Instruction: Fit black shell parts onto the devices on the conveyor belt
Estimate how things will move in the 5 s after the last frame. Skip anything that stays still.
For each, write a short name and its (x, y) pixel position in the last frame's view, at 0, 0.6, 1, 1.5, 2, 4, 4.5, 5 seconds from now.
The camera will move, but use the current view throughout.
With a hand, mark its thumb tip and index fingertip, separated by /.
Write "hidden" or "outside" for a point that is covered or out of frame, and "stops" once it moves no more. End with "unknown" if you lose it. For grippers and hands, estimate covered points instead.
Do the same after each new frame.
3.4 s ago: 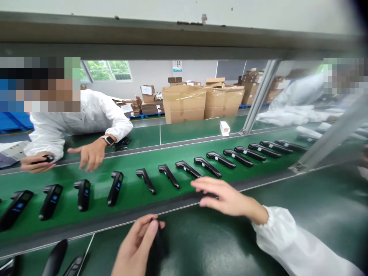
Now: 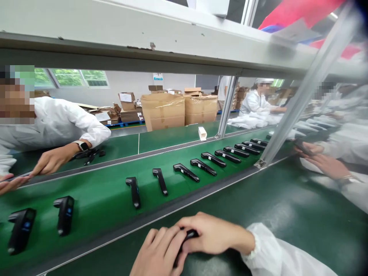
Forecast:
black shell part: (187, 238) (175, 232) (198, 204) (186, 218) hidden hidden hidden hidden
black shell part: hidden hidden hidden hidden hidden outside (131, 201) (133, 205)
left hand: (181, 248)/(186, 234) (176, 233)/(178, 221) (197, 207)/(202, 205) (188, 215)/(193, 209) outside unknown
right hand: (184, 251)/(173, 238) (216, 166)/(214, 161) (206, 177)/(204, 167) (215, 168)/(211, 163) (210, 172)/(211, 163) outside (138, 199)/(141, 190) (64, 251)/(69, 235)

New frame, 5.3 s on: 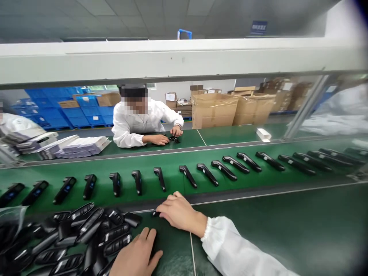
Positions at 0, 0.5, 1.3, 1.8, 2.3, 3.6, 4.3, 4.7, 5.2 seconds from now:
black shell part: (158, 214) (221, 175) (215, 178) hidden hidden hidden hidden hidden hidden
black shell part: (163, 231) (180, 210) hidden hidden hidden hidden hidden hidden hidden
black shell part: hidden hidden hidden (145, 219) (158, 200) (203, 176) hidden hidden hidden
black shell part: hidden hidden hidden hidden hidden (141, 216) (140, 225) (175, 180) hidden
black shell part: hidden hidden hidden hidden hidden hidden hidden (135, 233) (125, 218)
left hand: (156, 244)/(157, 237) (183, 211)/(185, 205) (147, 219)/(148, 201) (135, 226)/(146, 212) (152, 214)/(154, 201) (135, 221)/(135, 226) (140, 223)/(140, 226) (132, 238)/(148, 222) (133, 209)/(136, 221)
right hand: (165, 213)/(161, 209) (225, 177)/(218, 169) (217, 179)/(213, 178) (218, 174)/(220, 170) (158, 204)/(162, 206) (205, 180)/(203, 172) (146, 228)/(146, 218) (177, 183)/(175, 177) (153, 196)/(153, 189)

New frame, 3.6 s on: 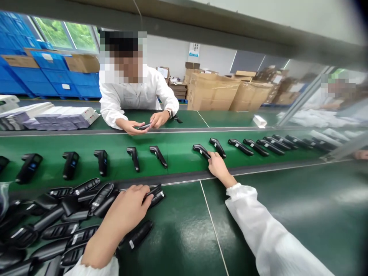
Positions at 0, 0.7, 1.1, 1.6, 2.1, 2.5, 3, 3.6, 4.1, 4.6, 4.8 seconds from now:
black shell part: (154, 190) (161, 198) (182, 158) hidden hidden hidden hidden hidden hidden hidden hidden
black shell part: hidden hidden (155, 205) (151, 190) (174, 161) (179, 159) (186, 163) hidden hidden hidden hidden
black shell part: hidden hidden hidden hidden hidden (140, 192) (144, 190) (159, 177) (171, 180) (169, 162) (171, 161)
black shell part: hidden hidden hidden hidden hidden hidden hidden hidden hidden (112, 193) (118, 180)
left hand: (149, 195)/(148, 199) (163, 195)/(160, 198) (148, 210)/(160, 195) (151, 183)/(154, 194) (142, 209)/(143, 199) (135, 195)/(141, 190) (139, 195)/(146, 185) (117, 203)/(126, 196) (114, 201)/(124, 196) (115, 191)/(120, 189) (113, 183)/(113, 180)
right hand: (210, 159)/(207, 152) (169, 200)/(164, 191) (184, 161)/(181, 155) (167, 172)/(163, 165) (176, 162)/(174, 154) (182, 161)/(180, 152) (157, 183)/(152, 172) (156, 179)/(153, 172) (175, 181)/(171, 178) (170, 165)/(168, 158) (172, 162)/(172, 157)

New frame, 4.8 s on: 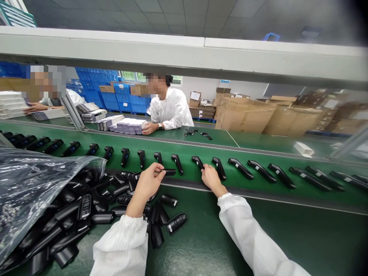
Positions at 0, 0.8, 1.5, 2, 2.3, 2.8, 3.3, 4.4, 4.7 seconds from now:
black shell part: (167, 172) (193, 169) (199, 169) hidden hidden hidden hidden hidden hidden
black shell part: (169, 200) (171, 199) (174, 179) (179, 172) (190, 169) (202, 169) (207, 167) hidden hidden
black shell part: hidden hidden hidden hidden hidden hidden hidden (205, 175) (214, 171)
left hand: (165, 172)/(163, 171) (170, 208)/(176, 195) (172, 182)/(175, 182) (176, 175)/(178, 176) (178, 179)/(177, 176) (160, 186)/(161, 182) (160, 179)/(159, 183) (187, 181)/(189, 181) (168, 199)/(176, 190)
right hand: (204, 170)/(204, 166) (193, 170)/(190, 165) (201, 171)/(200, 166) (190, 175)/(187, 169) (193, 171)/(191, 170) (204, 172)/(202, 164) (206, 168)/(207, 161) (208, 173)/(206, 165) (215, 172)/(212, 166)

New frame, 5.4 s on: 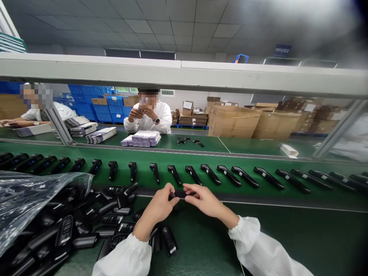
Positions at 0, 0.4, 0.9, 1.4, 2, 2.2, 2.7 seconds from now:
black shell part: (179, 195) (199, 181) (209, 178) hidden hidden hidden hidden
black shell part: (169, 239) (169, 239) (175, 260) (192, 254) (210, 204) (219, 182) (218, 178)
left hand: (177, 198)/(175, 197) (178, 220)/(185, 203) (166, 245)/(178, 239) (189, 255)/(188, 253) (172, 240)/(171, 237) (143, 245)/(145, 230) (148, 241)/(149, 229)
right hand: (188, 194)/(184, 183) (199, 187)/(199, 183) (210, 180)/(210, 176) (198, 250)/(187, 240) (212, 204)/(211, 199) (220, 182)/(219, 180) (219, 179)/(218, 173)

